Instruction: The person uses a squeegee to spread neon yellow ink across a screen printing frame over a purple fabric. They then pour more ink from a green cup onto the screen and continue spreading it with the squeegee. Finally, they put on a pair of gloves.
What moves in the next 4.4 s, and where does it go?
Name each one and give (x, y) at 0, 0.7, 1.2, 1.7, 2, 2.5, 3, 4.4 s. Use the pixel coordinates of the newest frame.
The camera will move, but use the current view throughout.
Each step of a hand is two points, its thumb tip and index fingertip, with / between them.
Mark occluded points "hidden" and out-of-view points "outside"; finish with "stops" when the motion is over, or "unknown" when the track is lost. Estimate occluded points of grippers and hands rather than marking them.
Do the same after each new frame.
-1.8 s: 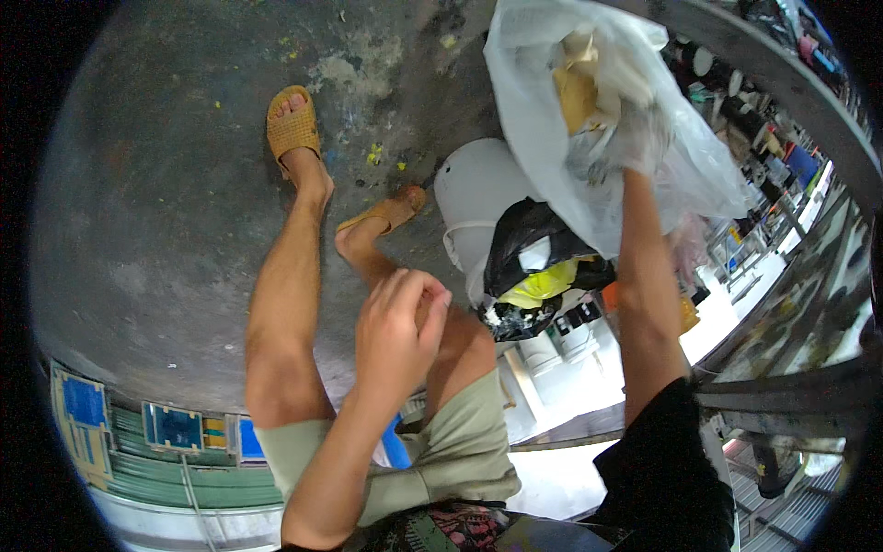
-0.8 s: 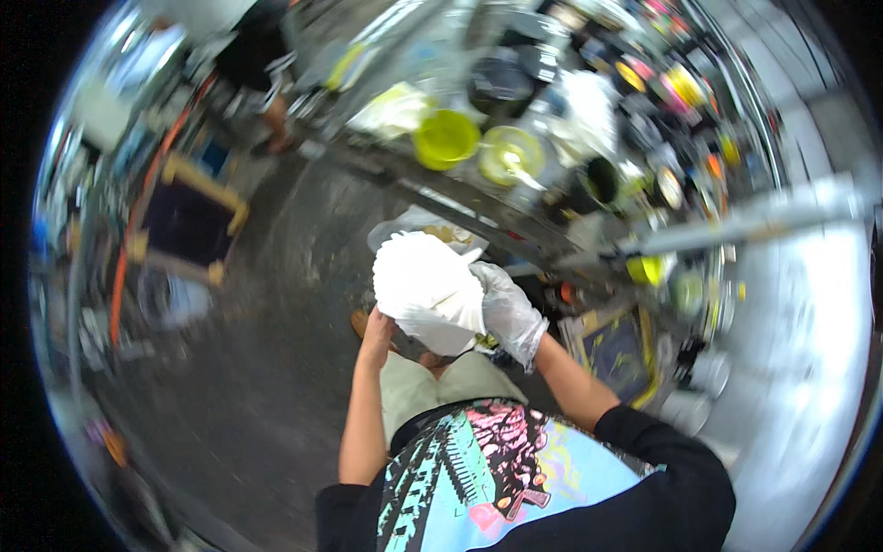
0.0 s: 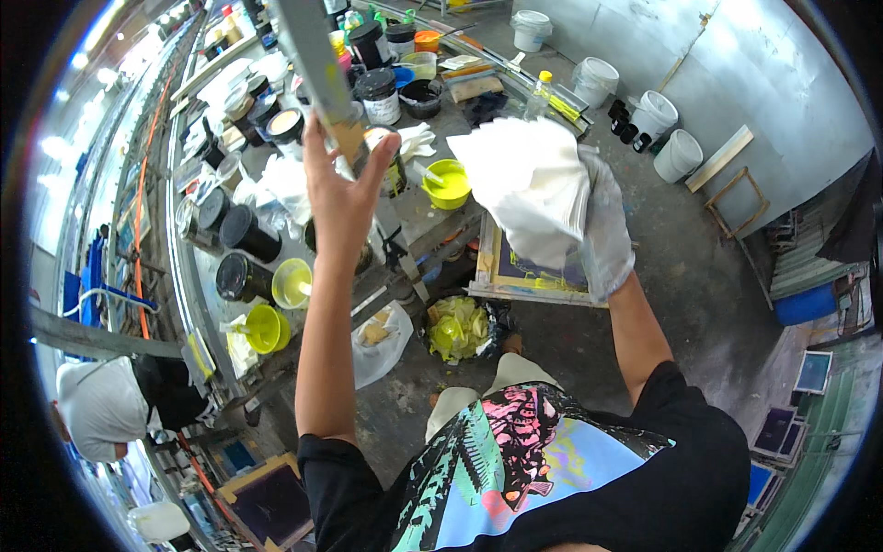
stack of white rags: (528, 186) (414, 110) (431, 104) (431, 104) (431, 104) (431, 104) (431, 104) (408, 131)
black ink jar with pale labeled lid: (390, 166) (390, 166) (390, 166) (378, 144) (359, 162) (345, 154) stops
left hand: (378, 147)/(313, 119) (328, 184)/(293, 193) (339, 155)/(296, 162) (343, 151)/(308, 157) (342, 156)/(298, 163) (346, 154)/(311, 158) (340, 156)/(306, 160) (348, 161)/(320, 174)
right hand: (580, 161)/(557, 149) (388, 118)/(373, 121) (393, 115)/(389, 113) (390, 156)/(357, 122) (351, 169)/(324, 145) (334, 141)/(319, 105) (421, 126)/(417, 124) (393, 112)/(375, 106)

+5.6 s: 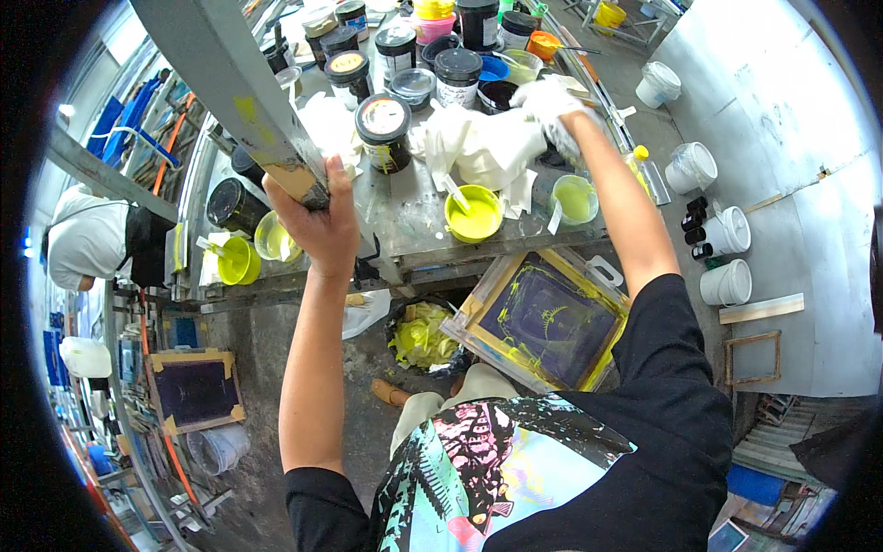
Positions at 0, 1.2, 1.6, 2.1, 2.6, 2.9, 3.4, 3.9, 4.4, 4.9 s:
single white rag: (531, 99) (440, 319) (342, 332) (257, 317) (294, 222) (336, 195) hidden hidden hidden (300, 213)
left hand: (333, 162)/(304, 163) (418, 313)/(420, 279) (330, 345)/(335, 326) (262, 319)/(261, 308) (259, 346)/(246, 327) (291, 366)/(287, 354) (315, 442)/(316, 438) (314, 430)/(316, 426) (314, 438)/(316, 434) (308, 414)/(311, 409)
right hand: (523, 113)/(517, 108) (439, 309)/(441, 299) (373, 349)/(383, 313) (264, 331)/(258, 315) (304, 224)/(290, 204) (319, 205)/(331, 200) (360, 221)/(368, 211) (361, 216)/(370, 211) (348, 202)/(358, 190) (283, 225)/(301, 205)

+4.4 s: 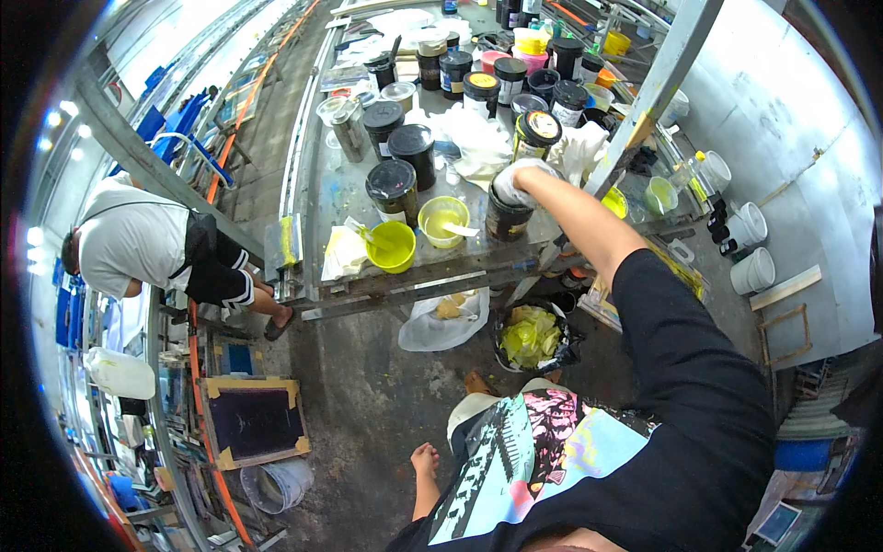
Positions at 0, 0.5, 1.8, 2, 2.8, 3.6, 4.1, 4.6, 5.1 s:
single white rag: hidden (507, 185) hidden hidden (519, 164) (522, 181) (607, 246) (659, 291) (649, 301)
left hand: (429, 445)/(429, 441) (423, 419)/(424, 415) (421, 430)/(422, 425) (423, 421)/(423, 416) (425, 417)/(427, 414) (428, 425)/(428, 421) (448, 407)/(449, 404) (537, 328)/(528, 321) (576, 279)/(564, 277)
right hand: (500, 195)/(502, 186) (495, 193)/(500, 181) (508, 190)/(506, 188) (511, 181)/(509, 179) (508, 156)/(503, 150) (515, 171)/(513, 170) (624, 232)/(595, 223) (676, 296)/(681, 278) (652, 312)/(645, 304)

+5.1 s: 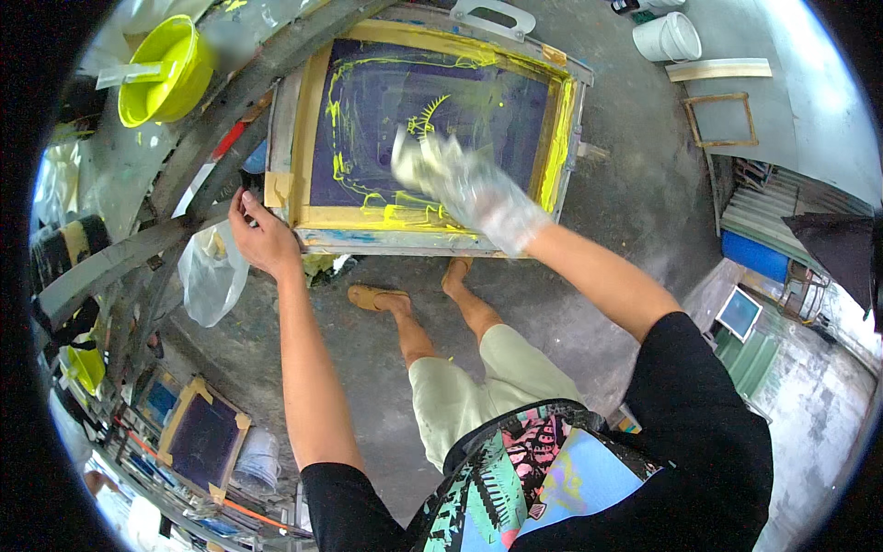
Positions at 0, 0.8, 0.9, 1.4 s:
single white rag: (415, 159) (440, 114) (437, 118) (430, 164)
left hand: (248, 192)/(241, 190) (246, 188)/(253, 185) (246, 189)/(253, 187) (246, 193)/(259, 189)
right hand: (445, 164)/(420, 157) (463, 137)/(441, 99) (454, 144)/(432, 103) (440, 164)/(421, 153)

